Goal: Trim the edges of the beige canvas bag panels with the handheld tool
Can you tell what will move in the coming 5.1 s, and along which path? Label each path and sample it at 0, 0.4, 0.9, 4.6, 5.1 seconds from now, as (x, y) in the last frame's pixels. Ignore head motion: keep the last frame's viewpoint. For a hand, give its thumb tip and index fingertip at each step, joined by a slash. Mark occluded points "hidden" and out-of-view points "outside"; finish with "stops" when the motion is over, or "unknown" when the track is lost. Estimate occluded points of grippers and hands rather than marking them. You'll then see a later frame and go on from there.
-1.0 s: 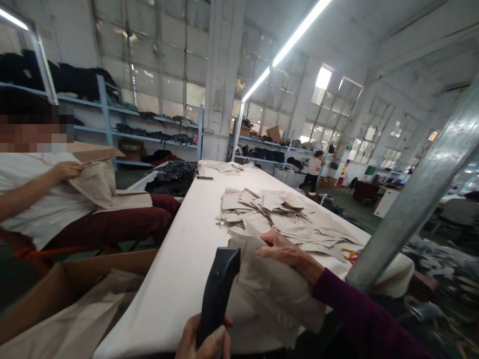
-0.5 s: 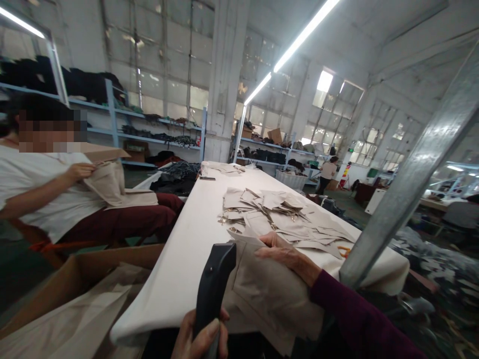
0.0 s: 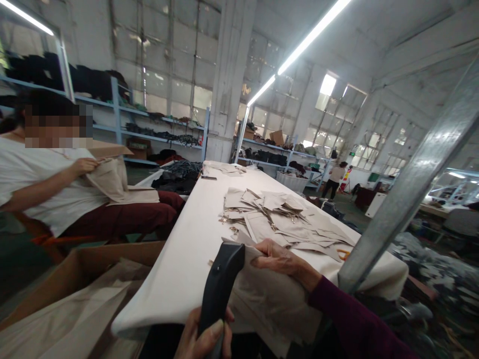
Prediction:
black handheld electric trimmer: (219, 292) (210, 289) (185, 295) (196, 305) (199, 299)
beige canvas bag panel: (269, 294) (270, 290) (275, 278) (256, 273) (255, 276)
left hand: (218, 308)/(226, 310) (209, 300)/(220, 307) (189, 303)/(200, 309) (206, 297)/(210, 314) (211, 300)/(212, 318)
right hand: (254, 266)/(257, 271) (260, 261)/(254, 253) (272, 227)/(270, 229) (231, 322)/(222, 299) (258, 230)/(256, 223)

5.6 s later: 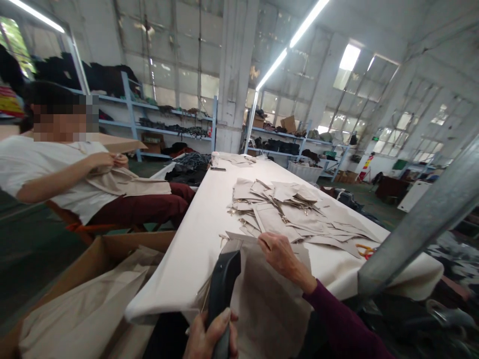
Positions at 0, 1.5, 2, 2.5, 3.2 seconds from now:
black handheld electric trimmer: (221, 299) hidden hidden hidden (190, 307)
beige canvas bag panel: (268, 294) (253, 248) (247, 253) (249, 277) (244, 279)
right hand: (260, 239)/(262, 249) (288, 224)/(289, 231) (250, 233)/(244, 226) (231, 239)/(237, 246) (239, 226)/(238, 217)

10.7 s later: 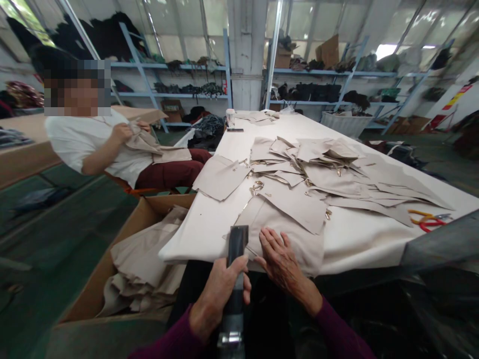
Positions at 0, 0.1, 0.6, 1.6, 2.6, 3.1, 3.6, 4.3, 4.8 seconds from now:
black handheld electric trimmer: (236, 277) (234, 282) (226, 286) (235, 258) (230, 260) (209, 261) (199, 266) (184, 284) (215, 279)
beige canvas bag panel: (283, 225) (282, 227) (284, 226) (279, 244) (282, 272) (283, 274) (267, 244) (254, 220) (258, 219)
left hand: (249, 256)/(248, 275) (250, 263)/(248, 282) (242, 270)/(241, 292) (252, 258)/(248, 273) (242, 259)/(244, 272) (223, 270)/(228, 281) (219, 271)/(223, 285) (200, 285)/(202, 298) (228, 273)/(231, 291)
right hand: (260, 255)/(258, 235) (260, 255)/(258, 236) (259, 256)/(260, 235) (291, 205)/(286, 208) (286, 229)/(293, 238) (283, 225)/(282, 237) unknown

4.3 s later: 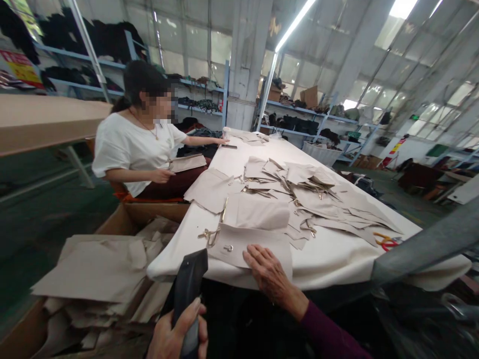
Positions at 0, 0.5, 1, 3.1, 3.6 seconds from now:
black handheld electric trimmer: (188, 297) (220, 291) (209, 275) hidden (216, 285)
beige canvas bag panel: (253, 234) (256, 233) (257, 231) (261, 227) (261, 224)
left hand: (206, 297)/(203, 313) (235, 285)/(235, 304) (227, 267)/(226, 282) unknown
right hand: (254, 269)/(243, 255) (250, 269)/(243, 252) (251, 270)/(243, 252) (240, 268)/(234, 265) (245, 253)/(244, 256)

